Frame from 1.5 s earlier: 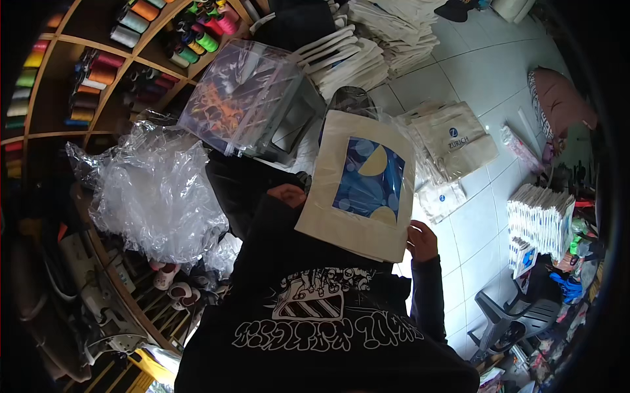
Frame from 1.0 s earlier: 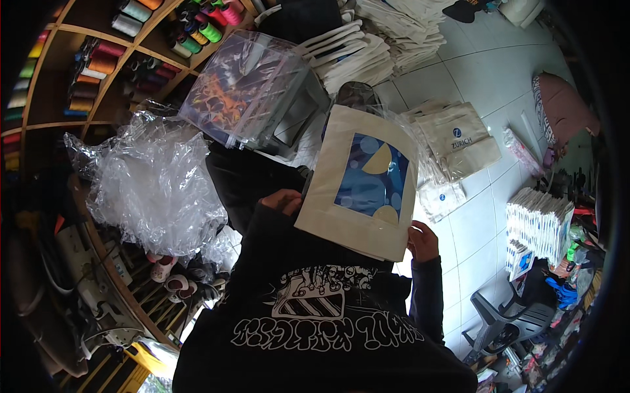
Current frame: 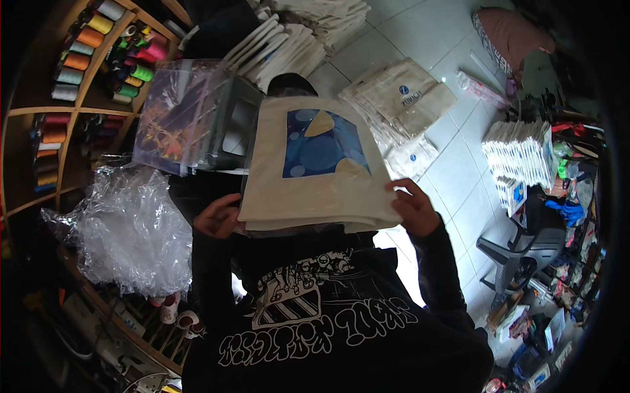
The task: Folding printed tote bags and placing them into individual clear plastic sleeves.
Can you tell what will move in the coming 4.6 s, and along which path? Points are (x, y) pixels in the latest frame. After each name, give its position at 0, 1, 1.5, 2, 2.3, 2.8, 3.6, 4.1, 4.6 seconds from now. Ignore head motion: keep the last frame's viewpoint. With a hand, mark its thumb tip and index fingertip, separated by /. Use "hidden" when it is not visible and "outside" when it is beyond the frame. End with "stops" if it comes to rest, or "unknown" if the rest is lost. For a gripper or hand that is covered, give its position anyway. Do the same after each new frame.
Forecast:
cream tote bag with blue print in clear plastic sleeve: (317, 165) (329, 183) (329, 133) (331, 129) (311, 126) (282, 120) (262, 210) (244, 134) (269, 119)
left hand: (235, 215)/(235, 195) (272, 234)/(272, 217) (230, 170)/(230, 163) (208, 181)/(200, 177) (191, 170)/(190, 167) (170, 167)/(168, 151) (136, 244)/(138, 232) (141, 187)/(138, 180) (143, 143)/(148, 141)
right hand: (393, 205)/(388, 188) (425, 158)/(425, 150) (445, 134)/(446, 130) (471, 133)/(469, 133) (447, 118)/(434, 95) (394, 98)/(390, 87) (445, 177)/(428, 157) (408, 104)/(406, 101) (425, 73)/(425, 73)

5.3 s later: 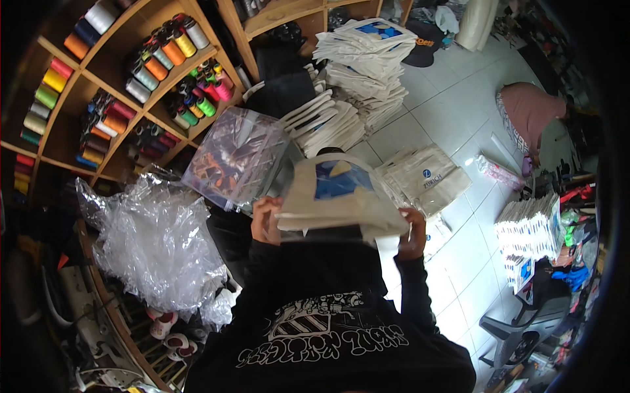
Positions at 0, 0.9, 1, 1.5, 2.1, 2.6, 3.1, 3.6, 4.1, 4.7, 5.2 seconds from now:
cream tote bag with blue print in clear plastic sleeve: (340, 196) (235, 147) (241, 162) (248, 166) stops
left hand: (277, 212)/(276, 209) (194, 185)/(191, 183) (210, 205)/(207, 203) (234, 220)/(227, 219) (285, 220)/(279, 208) (299, 202)/(298, 198) stops
right hand: (405, 223)/(406, 223) (297, 140)/(297, 136) (298, 165)/(298, 160) (300, 181)/(301, 181) (304, 195)/(303, 183) (305, 201)/(302, 185) (308, 200)/(302, 187) (303, 194)/(300, 184) stops

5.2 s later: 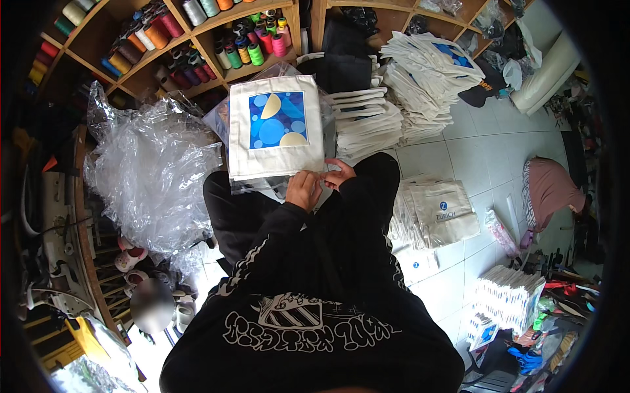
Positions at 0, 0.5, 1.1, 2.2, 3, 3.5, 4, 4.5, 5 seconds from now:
left hand: (317, 183)/(318, 178) (318, 182)/(318, 176) (319, 182)/(317, 177) (318, 185)/(318, 176) (318, 186)/(319, 177) (315, 183)/(318, 175) (308, 185)/(307, 177) (147, 266)/(143, 265) (199, 237)/(188, 226)

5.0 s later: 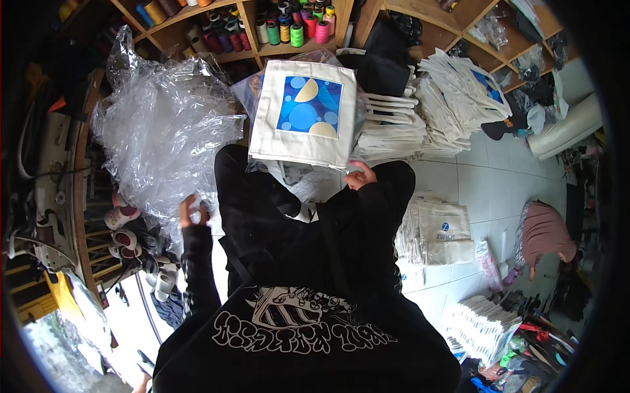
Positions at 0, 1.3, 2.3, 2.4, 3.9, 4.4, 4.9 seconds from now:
left hand: (202, 208)/(193, 195) (244, 165)/(246, 163) (249, 165)/(250, 159) (249, 165)/(250, 160) (250, 154)/(249, 151) stops
right hand: (344, 179)/(347, 163) (350, 174)/(352, 171) (352, 173)/(355, 168) (352, 174)/(355, 168) (350, 159)/(355, 156) stops

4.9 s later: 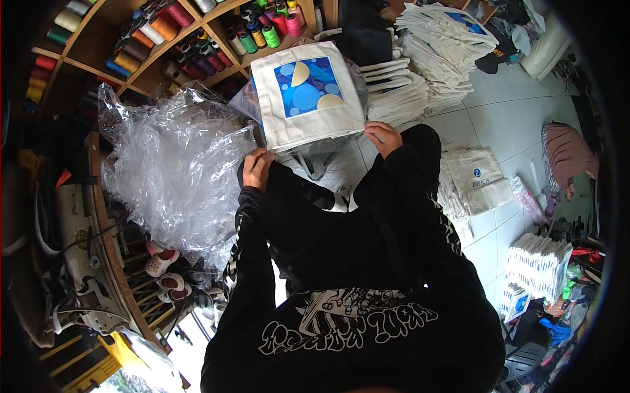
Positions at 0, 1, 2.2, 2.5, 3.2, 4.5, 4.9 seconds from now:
left hand: (272, 159)/(271, 155) (264, 160)/(263, 158) (266, 162)/(264, 156) (265, 163)/(266, 159) (263, 161)/(262, 158) (260, 150)/(263, 154) (264, 151)/(267, 155)
right hand: (367, 134)/(368, 130) (368, 139)/(368, 135) (365, 147)/(364, 141) (363, 148)/(363, 141) (365, 145)/(366, 141) (365, 130)/(366, 134) (363, 133)/(364, 137)

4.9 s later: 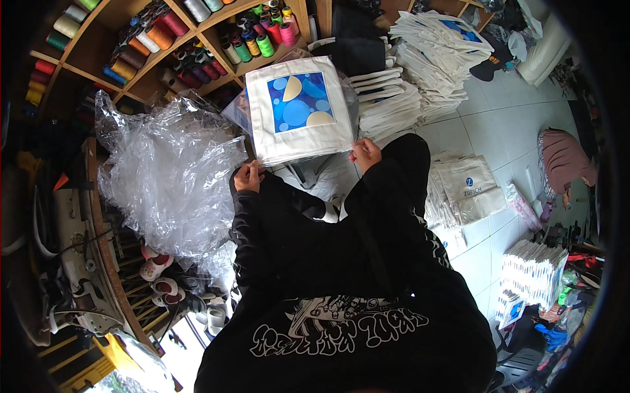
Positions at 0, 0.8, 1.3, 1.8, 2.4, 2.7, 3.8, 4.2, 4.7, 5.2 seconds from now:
cream tote bag with blue print in clear plastic sleeve: (298, 110) (299, 111) (302, 110) (303, 109) (304, 108) (318, 76) (381, 164) (367, 171) (375, 127) (391, 147)
left hand: (255, 162)/(258, 165) (256, 165)/(257, 164) (264, 161)/(268, 162) (252, 159)/(262, 161) (276, 152)/(271, 148) (282, 150)/(278, 143) (399, 201)/(372, 105) (325, 114)/(303, 86) (279, 92)/(284, 95) (284, 91)/(291, 83)
right hand: (353, 144)/(353, 148) (354, 146)/(356, 148) (350, 142)/(349, 142) (357, 137)/(357, 138) (356, 137)/(355, 131) (364, 138)/(366, 125) (432, 146)/(417, 129) (434, 148)/(416, 132) (469, 135)/(448, 128) (482, 134)/(466, 147)

